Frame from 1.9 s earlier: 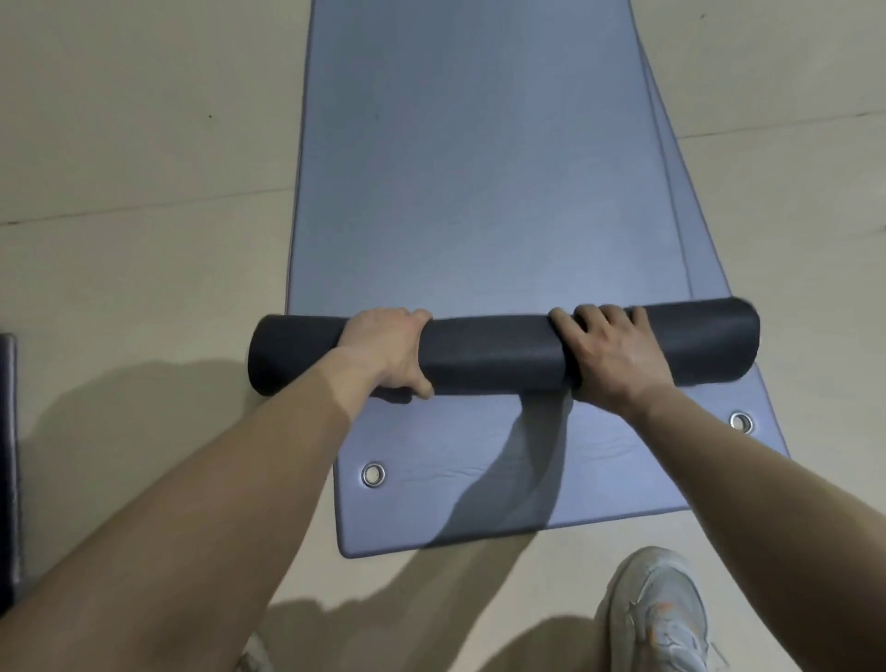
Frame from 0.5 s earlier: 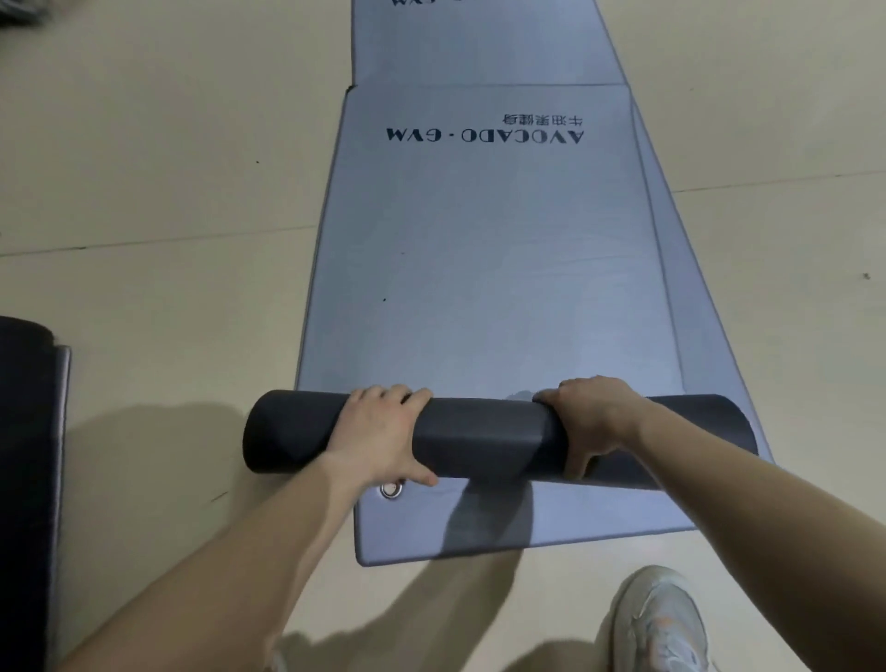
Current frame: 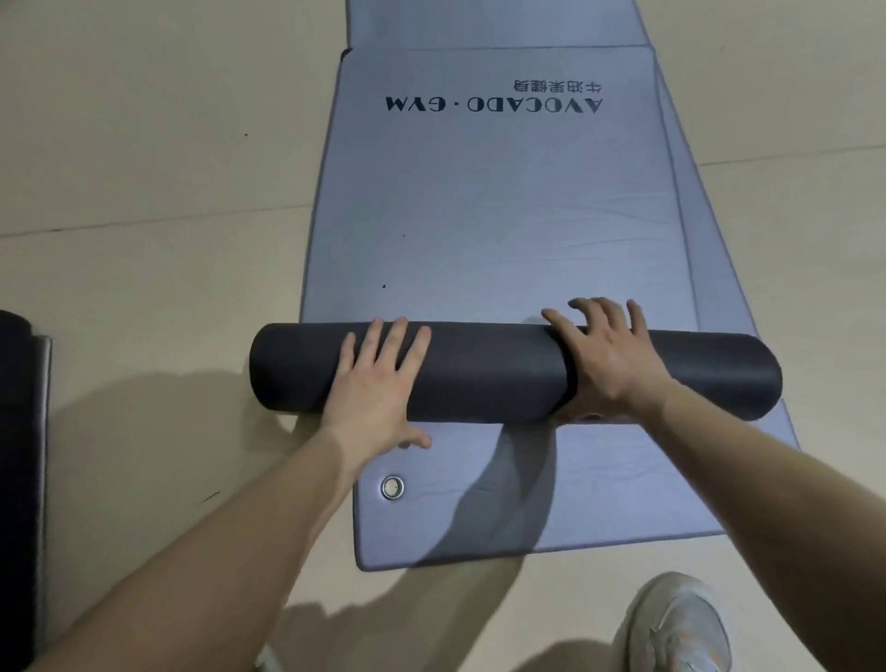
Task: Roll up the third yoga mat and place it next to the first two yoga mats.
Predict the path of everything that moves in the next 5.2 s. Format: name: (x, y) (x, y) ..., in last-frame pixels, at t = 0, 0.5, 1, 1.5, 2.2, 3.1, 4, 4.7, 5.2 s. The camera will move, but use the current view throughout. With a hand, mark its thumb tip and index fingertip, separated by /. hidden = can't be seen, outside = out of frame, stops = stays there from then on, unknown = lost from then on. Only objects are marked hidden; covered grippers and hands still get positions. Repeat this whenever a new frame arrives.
black and blue-grey yoga mat: (509, 371) (513, 416) (504, 381) (503, 364) (501, 409) (513, 455) (507, 331) (290, 387) (261, 409)
left hand: (435, 441)/(421, 329) (433, 471)/(423, 369) (441, 383)/(431, 319) (429, 413)/(431, 317) (449, 485)/(407, 364) (426, 502)/(424, 406) (450, 374)/(412, 275) (240, 412)/(176, 394) (190, 441)/(187, 440)
right hand: (547, 424)/(554, 309) (577, 470)/(552, 379) (546, 454)/(541, 332) (570, 419)/(556, 327) (532, 473)/(540, 360) (539, 538)/(548, 413) (536, 386)/(530, 284) (239, 440)/(282, 355) (210, 486)/(239, 365)

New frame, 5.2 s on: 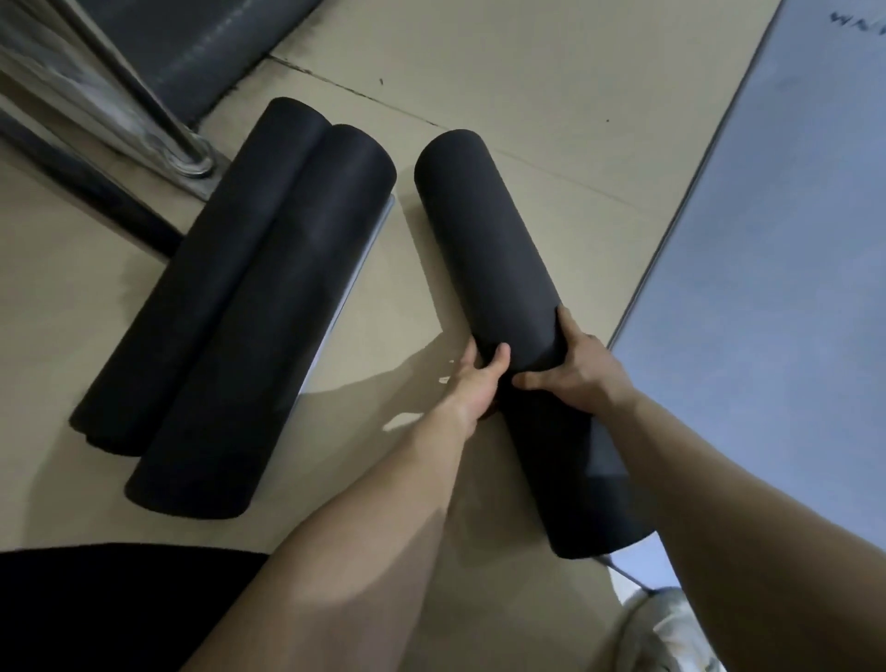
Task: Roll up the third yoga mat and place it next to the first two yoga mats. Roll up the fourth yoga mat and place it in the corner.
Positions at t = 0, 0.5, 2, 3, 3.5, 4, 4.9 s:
black and blue-grey yoga mat: (530, 344) (381, 346) (450, 291) stops
black and blue-grey yoga mat: (775, 291) (775, 291) (775, 291) (827, 506) (797, 531) (761, 501) (738, 511)
left hand: (518, 339)/(479, 332) (337, 358)/(320, 336) (650, 614)/(698, 542) (747, 464)/(762, 450) (696, 525)/(701, 469) (699, 450)/(655, 425) (645, 486)/(672, 447)
right hand: (509, 379)/(561, 305) (316, 387)/(397, 342) (745, 666)/(796, 582) outside outside/(880, 549) (810, 537)/(843, 564) (790, 596)/(779, 529)

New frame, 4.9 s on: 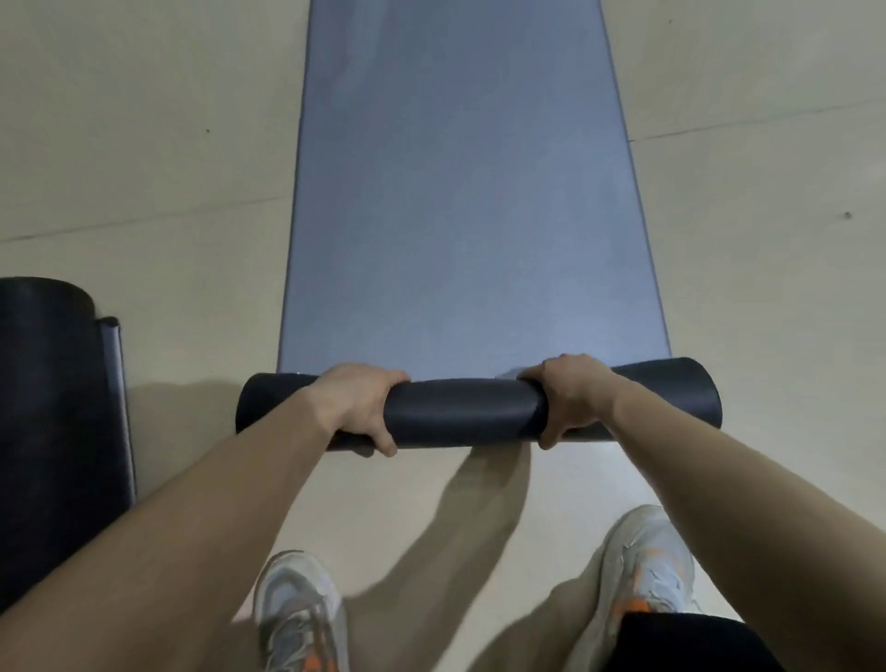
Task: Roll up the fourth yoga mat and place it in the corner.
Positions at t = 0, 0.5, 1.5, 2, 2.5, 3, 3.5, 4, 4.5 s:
black and blue-grey yoga mat: (478, 409) (484, 413) (486, 330) (491, 413) (488, 354) (483, 332) (475, 412) (475, 352) (466, 302)
left hand: (392, 453)/(408, 395) (397, 433)/(405, 388) (414, 374)/(428, 291) (420, 463)/(438, 385) (414, 328)/(404, 308) (418, 382)/(410, 297) (410, 455)/(412, 372) (409, 387)/(393, 308) (392, 353)/(379, 263)
right hand: (541, 445)/(520, 393) (536, 454)/(534, 363) (545, 364)/(533, 294) (533, 484)/(524, 380) (521, 413)/(518, 312) (522, 376)/(508, 291) (507, 484)/(503, 372) (514, 417)/(517, 318) (494, 353)/(476, 255)

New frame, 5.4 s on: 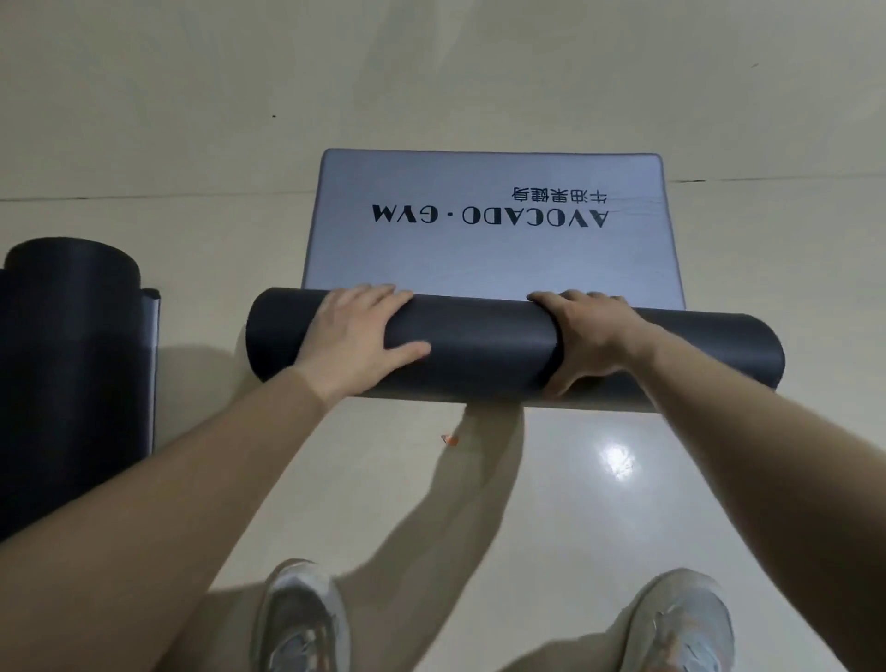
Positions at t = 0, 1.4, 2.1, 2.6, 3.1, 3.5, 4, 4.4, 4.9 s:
black and blue-grey yoga mat: (509, 346) (502, 351) (497, 427) (483, 355) (490, 366) (474, 359) (480, 354) (452, 373) (402, 426)
left hand: (431, 359)/(406, 292) (436, 400)/(433, 292) (432, 452)/(430, 363) (404, 340)/(368, 290) (310, 336)/(239, 349) (327, 337)/(203, 333) (325, 332)/(213, 326) (372, 336)/(271, 369) (377, 390)/(280, 376)
right hand: (534, 400)/(528, 294) (534, 422)/(541, 307) (529, 524)/(546, 382) (604, 354)/(651, 310) (668, 359)/(743, 373) (632, 357)/(727, 333) (513, 419)/(504, 293) (468, 426)/(472, 324) (386, 422)/(431, 377)

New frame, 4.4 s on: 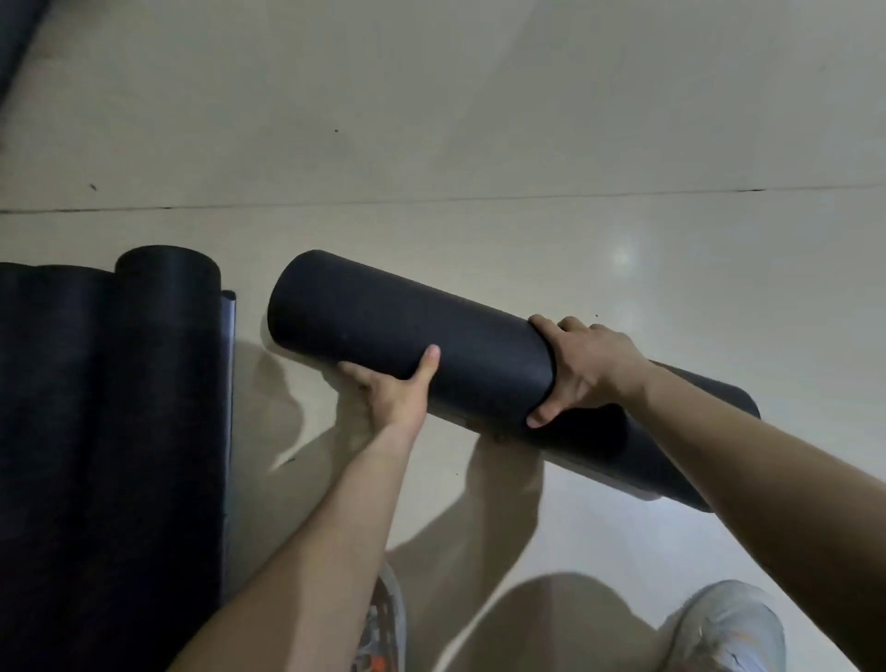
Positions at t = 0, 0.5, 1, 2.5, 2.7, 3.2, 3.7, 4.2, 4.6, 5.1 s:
black and blue-grey yoga mat: (509, 377) (467, 415) (466, 420) (755, 300) outside outside outside outside outside outside
left hand: (437, 340)/(342, 367) (441, 390)/(349, 373) (440, 386)/(352, 375) unknown
right hand: (526, 427)/(529, 330) (449, 420)/(485, 380) (453, 409)/(466, 409) unknown

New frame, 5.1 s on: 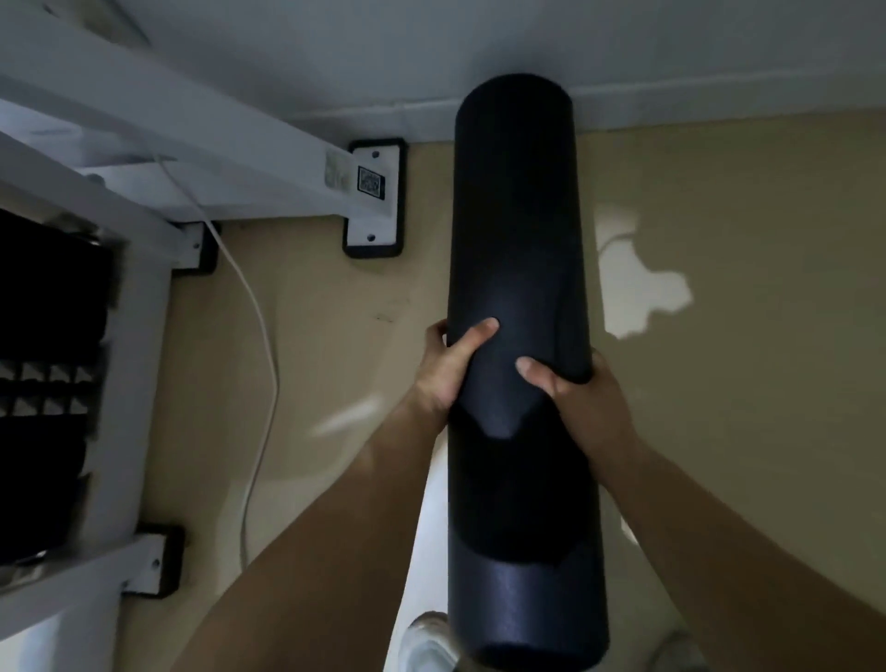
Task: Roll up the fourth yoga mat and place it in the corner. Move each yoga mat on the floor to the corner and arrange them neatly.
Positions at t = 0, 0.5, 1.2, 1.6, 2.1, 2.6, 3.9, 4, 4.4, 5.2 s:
black and blue-grey yoga mat: (521, 371) (457, 340) (407, 310) (407, 310) (407, 310) hidden hidden hidden hidden hidden
left hand: (500, 324)/(470, 328) (423, 324)/(394, 322) outside unknown
right hand: (514, 370)/(544, 348) (417, 341)/(485, 335) unknown

